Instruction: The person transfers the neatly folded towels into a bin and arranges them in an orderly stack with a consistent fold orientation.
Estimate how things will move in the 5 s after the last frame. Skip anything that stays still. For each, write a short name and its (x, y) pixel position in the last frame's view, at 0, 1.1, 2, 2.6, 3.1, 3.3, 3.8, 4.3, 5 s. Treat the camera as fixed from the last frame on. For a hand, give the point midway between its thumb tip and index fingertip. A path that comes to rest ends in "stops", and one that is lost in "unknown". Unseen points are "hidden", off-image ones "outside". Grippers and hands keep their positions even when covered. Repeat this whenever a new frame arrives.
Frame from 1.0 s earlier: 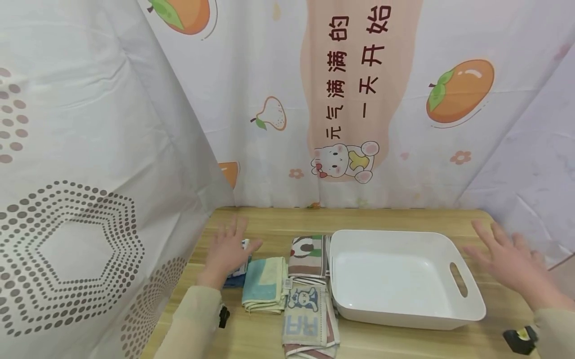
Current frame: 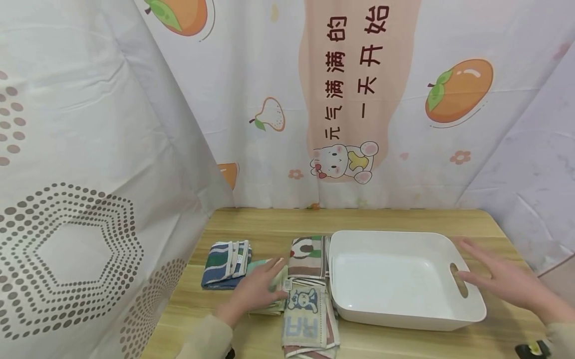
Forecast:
folded cream towel with blue bear print and red stripes: (308, 319) (308, 319) (308, 319) (308, 319) (309, 319) (308, 319) (308, 318) (306, 316) (294, 294)
left hand: (285, 280) (295, 312) (296, 309) (300, 312) (304, 309) (303, 305) (302, 300) (299, 294) (289, 272)

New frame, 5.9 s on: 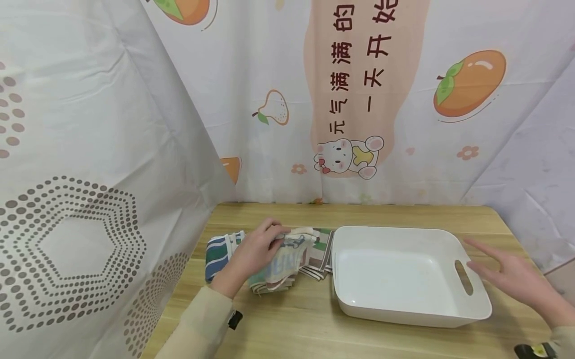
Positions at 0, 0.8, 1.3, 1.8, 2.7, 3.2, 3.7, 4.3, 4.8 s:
folded cream towel with blue bear print and red stripes: (287, 257) (300, 231) (317, 224) (334, 223) (352, 226) (356, 235) stops
left hand: (285, 239) (296, 217) (312, 212) (330, 214) (346, 222) (351, 231) (349, 230) (346, 222) (341, 225)
right hand: (469, 252) (417, 243) (391, 239) (370, 229) (366, 224) (365, 225) (370, 227) (379, 225) (377, 223)

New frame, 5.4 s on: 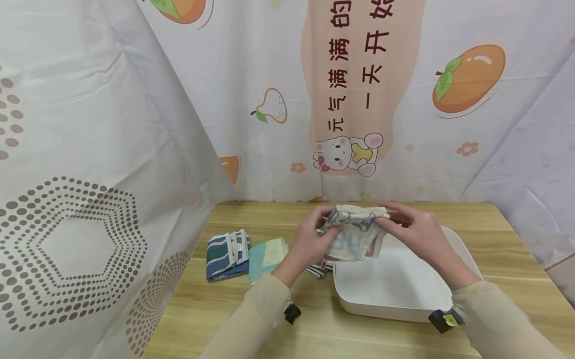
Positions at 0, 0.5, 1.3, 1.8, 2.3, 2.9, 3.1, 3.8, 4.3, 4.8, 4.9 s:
folded cream towel with blue bear print and red stripes: (355, 232) (354, 229) (363, 238) (366, 240) (364, 239) (374, 240) (377, 239) (382, 242) (388, 247) (396, 248) (397, 250)
left hand: (339, 221) (339, 217) (348, 212) (345, 213) (346, 212) (352, 214) (357, 218) (365, 225) (371, 228) (378, 229) (379, 231)
right hand: (378, 213) (378, 214) (379, 216) (384, 219) (383, 220) (390, 228) (393, 227) (401, 233) (405, 240) (412, 242) (413, 243)

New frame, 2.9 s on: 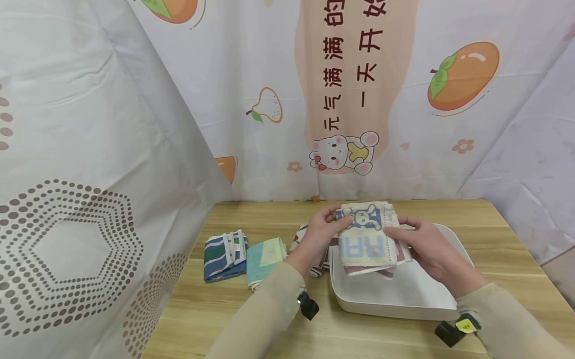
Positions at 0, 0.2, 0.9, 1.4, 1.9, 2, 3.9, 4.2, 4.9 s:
folded cream towel with blue bear print and red stripes: (370, 238) (373, 238) (379, 241) (384, 245) (392, 246) (394, 248) (388, 273) stops
left hand: (348, 213) (353, 217) (362, 224) (367, 227) (374, 227) (375, 230) (367, 257) (367, 257) (365, 253)
right hand: (386, 227) (389, 226) (397, 231) (402, 238) (408, 240) (409, 242) (406, 269) (406, 272) (410, 272)

